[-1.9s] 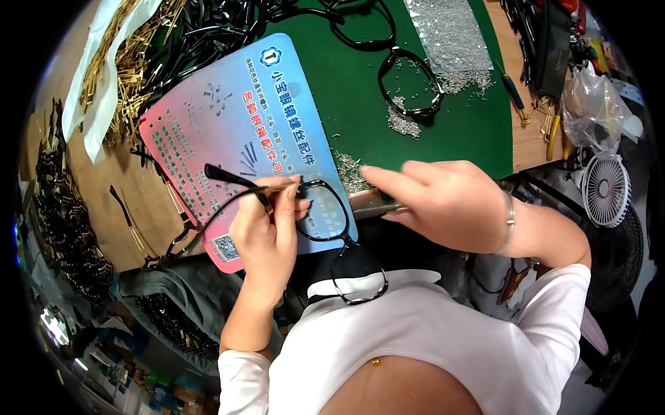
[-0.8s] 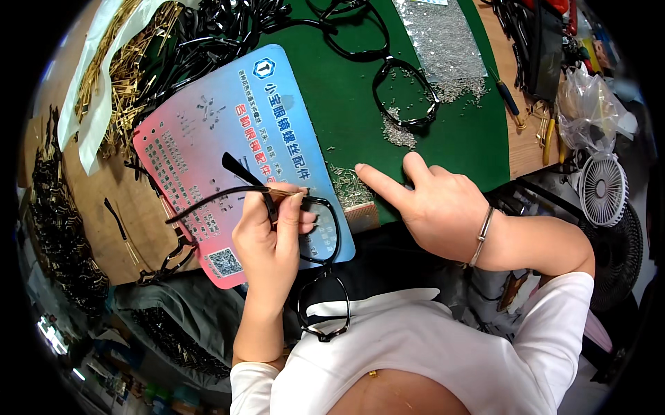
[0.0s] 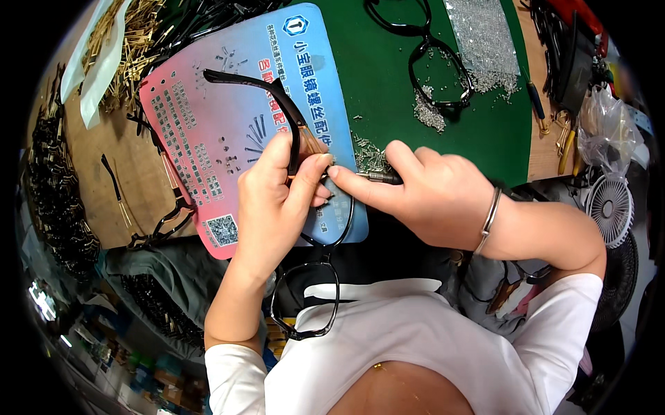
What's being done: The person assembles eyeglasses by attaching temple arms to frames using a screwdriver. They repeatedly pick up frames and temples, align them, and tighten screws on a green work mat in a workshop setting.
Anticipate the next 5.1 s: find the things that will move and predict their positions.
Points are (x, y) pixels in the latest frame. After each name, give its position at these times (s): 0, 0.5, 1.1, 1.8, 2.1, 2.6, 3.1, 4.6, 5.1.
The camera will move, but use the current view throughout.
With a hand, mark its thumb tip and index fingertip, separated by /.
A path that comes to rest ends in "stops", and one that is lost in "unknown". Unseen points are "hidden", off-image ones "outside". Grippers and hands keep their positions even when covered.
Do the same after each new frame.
black eyeglass frame front: (326, 253) (322, 252) (329, 249) (325, 248) (323, 147) (328, 151) (320, 148) (295, 111) (300, 120)
black and gold temple arm: (272, 91) (270, 94) (260, 136) (267, 103) (220, 90) (249, 28) (235, 115) (159, 53) (164, 59)
black and gold temple arm: (294, 140) (290, 142) (285, 140) (287, 139) (242, 70) (200, 200) (316, 293) (277, 264) (301, 291)
blue and black electric screwdriver: (382, 177) (375, 171) (377, 168) (372, 166) hidden hidden hidden (361, 183) (363, 185)
left hand: (322, 155)/(316, 156) (318, 154)/(314, 154) (316, 162)/(312, 159) (314, 154)/(310, 153) (278, 80)/(276, 70) (247, 173)/(245, 166) (340, 237)/(338, 227) (321, 204)/(313, 199) (330, 228)/(334, 223)
right hand: (400, 194)/(347, 174) (389, 183)/(353, 157) (391, 193)/(355, 160) (379, 188)/(352, 159) (416, 193)/(376, 151) (450, 200)/(410, 150) (442, 190)/(398, 142) (371, 195)/(334, 166) (377, 198)/(326, 155)

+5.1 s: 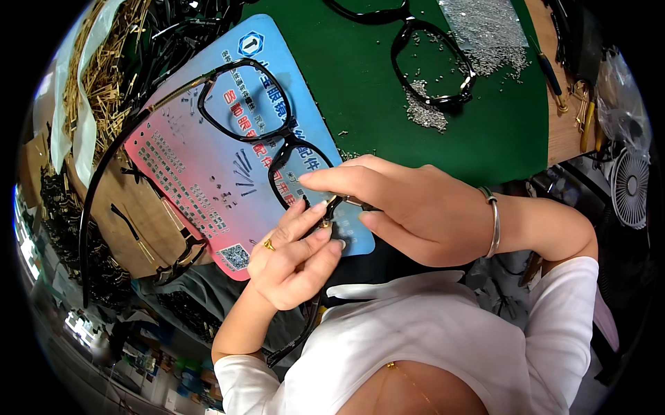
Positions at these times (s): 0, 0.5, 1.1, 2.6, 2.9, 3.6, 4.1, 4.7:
black eyeglass frame front: (290, 135) (289, 136) (266, 148) (267, 158) (291, 131) (295, 132) (295, 127) (281, 155)
black and gold temple arm: (123, 133) (122, 137) (145, 228) (156, 274) (121, 134) (121, 160) (117, 144) (158, 75)
black and gold temple arm: (314, 311) (313, 313) (314, 286) (325, 307) (283, 278) (294, 296) (308, 292) (208, 281)
blue and black electric screwdriver: (362, 203) (359, 201) (355, 205) hidden (377, 191) (372, 202) (369, 209) hidden
left hand: (338, 243)/(339, 242) (336, 239)/(338, 240) (322, 227)/(319, 231) (329, 225)/(314, 242) (325, 224)/(312, 222) (325, 222)/(315, 224) (323, 216)/(318, 222) (302, 248)/(286, 247)
right hand: (380, 213)/(316, 179) (383, 214)/(319, 177) (373, 215)/(325, 188) (371, 219)/(324, 186) (394, 223)/(327, 211) (406, 226)/(340, 216) (390, 225)/(349, 204) (426, 199)/(370, 176)

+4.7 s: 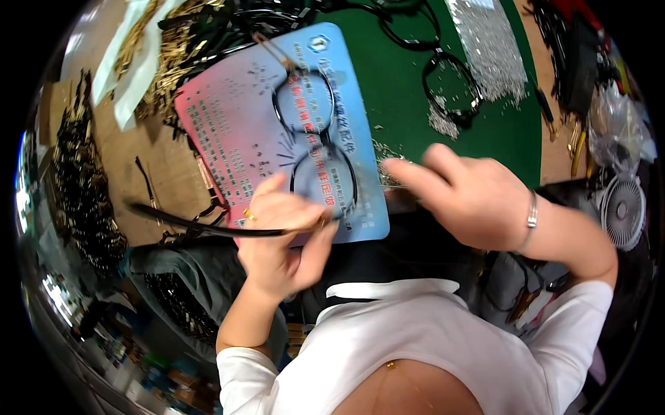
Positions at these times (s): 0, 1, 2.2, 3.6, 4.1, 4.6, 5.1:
blue and black electric screwdriver: hidden (446, 164) outside (479, 189) hidden hidden hidden
black eyeglass frame front: (437, 49) (437, 49) (437, 49) (437, 49) (430, 28) (421, 24) (421, 24)
black and gold temple arm: hidden hidden (326, 189) (363, 193) (433, 131) (368, 152) (369, 156)
left hand: (328, 220)/(322, 207) (185, 177)/(170, 163) (334, 197)/(344, 169) (358, 208)/(362, 172) (430, 154)/(432, 123) (355, 182)/(362, 153) (354, 184)/(363, 154)
right hand: (437, 194)/(396, 165) (441, 174)/(424, 142) outside (481, 205)/(475, 177) (480, 151)/(460, 96) (487, 173)/(463, 116) (489, 174)/(462, 119)

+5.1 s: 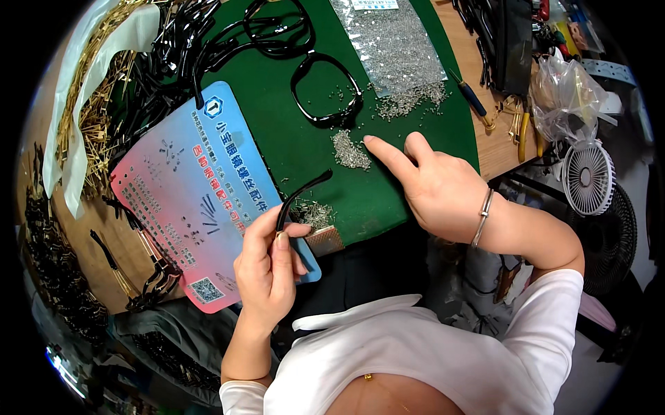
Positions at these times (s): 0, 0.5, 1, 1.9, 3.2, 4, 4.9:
blue and black electric screwdriver: hidden hidden (325, 238) (391, 276) (362, 205) (365, 204) (495, 227)
black and gold temple arm: (286, 205) (272, 215) (287, 205) (287, 202) (103, 167) (96, 99) (217, 246)
left hand: (278, 235)/(279, 204) (269, 247)/(269, 216) (280, 234)/(277, 208) (278, 231)/(278, 206) (113, 169)/(107, 170) (94, 123)/(93, 110) (242, 245)/(254, 219)
right hand: (419, 188)/(378, 140) (415, 183)/(371, 143) (350, 249)/(304, 228) (318, 255)/(294, 230) (366, 220)/(336, 200) (365, 216)/(344, 202) (439, 184)/(425, 151)

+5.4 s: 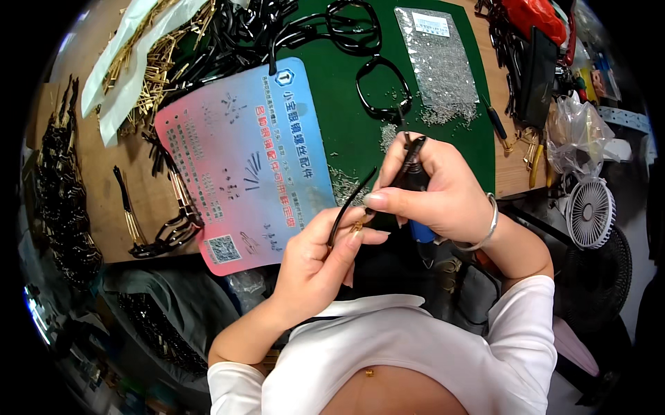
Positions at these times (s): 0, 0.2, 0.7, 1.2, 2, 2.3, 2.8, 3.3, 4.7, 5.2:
blue and black electric screwdriver: (421, 220) (421, 227) (435, 173) hidden hidden (366, 220) (425, 257) (386, 217) (367, 252) (359, 261)
black eyeglass frame front: (377, 56) (377, 56) (377, 56) (377, 56) (377, 56) (377, 56) (377, 56) (377, 56) (350, 244) (350, 252)
black and gold temple arm: (341, 213) (335, 202) (315, 198) (324, 190) (306, 189) (326, 184) (331, 181) (298, 179) (265, 162) (277, 179)
black and gold temple arm: (400, 174) (394, 179) (333, 194) (343, 184) (327, 185) (344, 176) (346, 171) (322, 167) (237, 199) (253, 216)
left hand: (354, 232)/(361, 211) (360, 220)/(350, 198) (323, 218)/(329, 195) (330, 207)/(334, 185) (320, 210)/(325, 189) (327, 210)/(333, 188) (326, 204)/(335, 183) (315, 198)/(325, 183) (295, 191)/(290, 191) (302, 203)/(300, 198)
right hand: (370, 199)/(387, 188) (369, 209)/(385, 197) (445, 198)/(434, 167) (438, 193)/(415, 147) (437, 187)/(411, 145) (386, 240)/(351, 211) (374, 226)/(341, 206) (394, 234)/(365, 199) (364, 259)/(369, 249) (359, 268)/(360, 255)

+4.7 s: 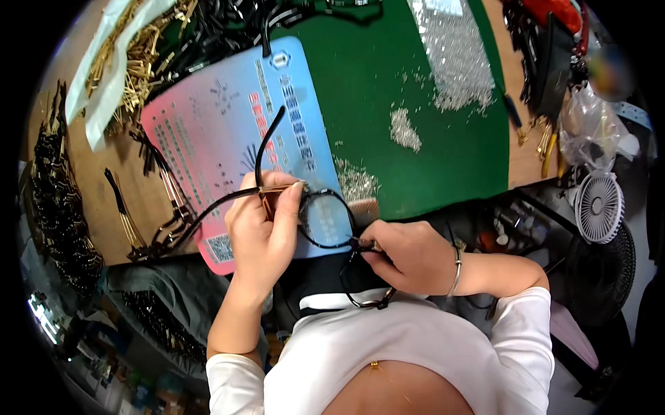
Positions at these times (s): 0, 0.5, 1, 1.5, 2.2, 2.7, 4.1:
blue and black electric screwdriver: (372, 248) (364, 256) (365, 253) (368, 246) (417, 204) hidden hidden
black eyeglass frame front: (354, 245) (354, 253) (350, 236) (353, 230) (352, 241) (343, 255) (332, 257)
black and gold temple arm: (260, 156) (273, 173) (263, 176) (268, 177) (270, 178) (303, 177) (336, 198)
black and gold temple arm: (231, 197) (249, 215) (240, 219) (251, 213) (246, 227) (281, 236) (300, 264)
left hand: (294, 186)/(288, 185) (301, 198)/(300, 193) (292, 195)/(291, 192) (292, 191)/(286, 187) (289, 197)/(292, 185) (304, 190)/(304, 184) (315, 202)/(314, 193)
right hand: (369, 255)/(374, 245) (363, 264)/(365, 251) (365, 264)/(364, 248) (366, 262)/(367, 244) (417, 222)/(401, 186) (397, 198)/(354, 158) (400, 189)/(362, 143)

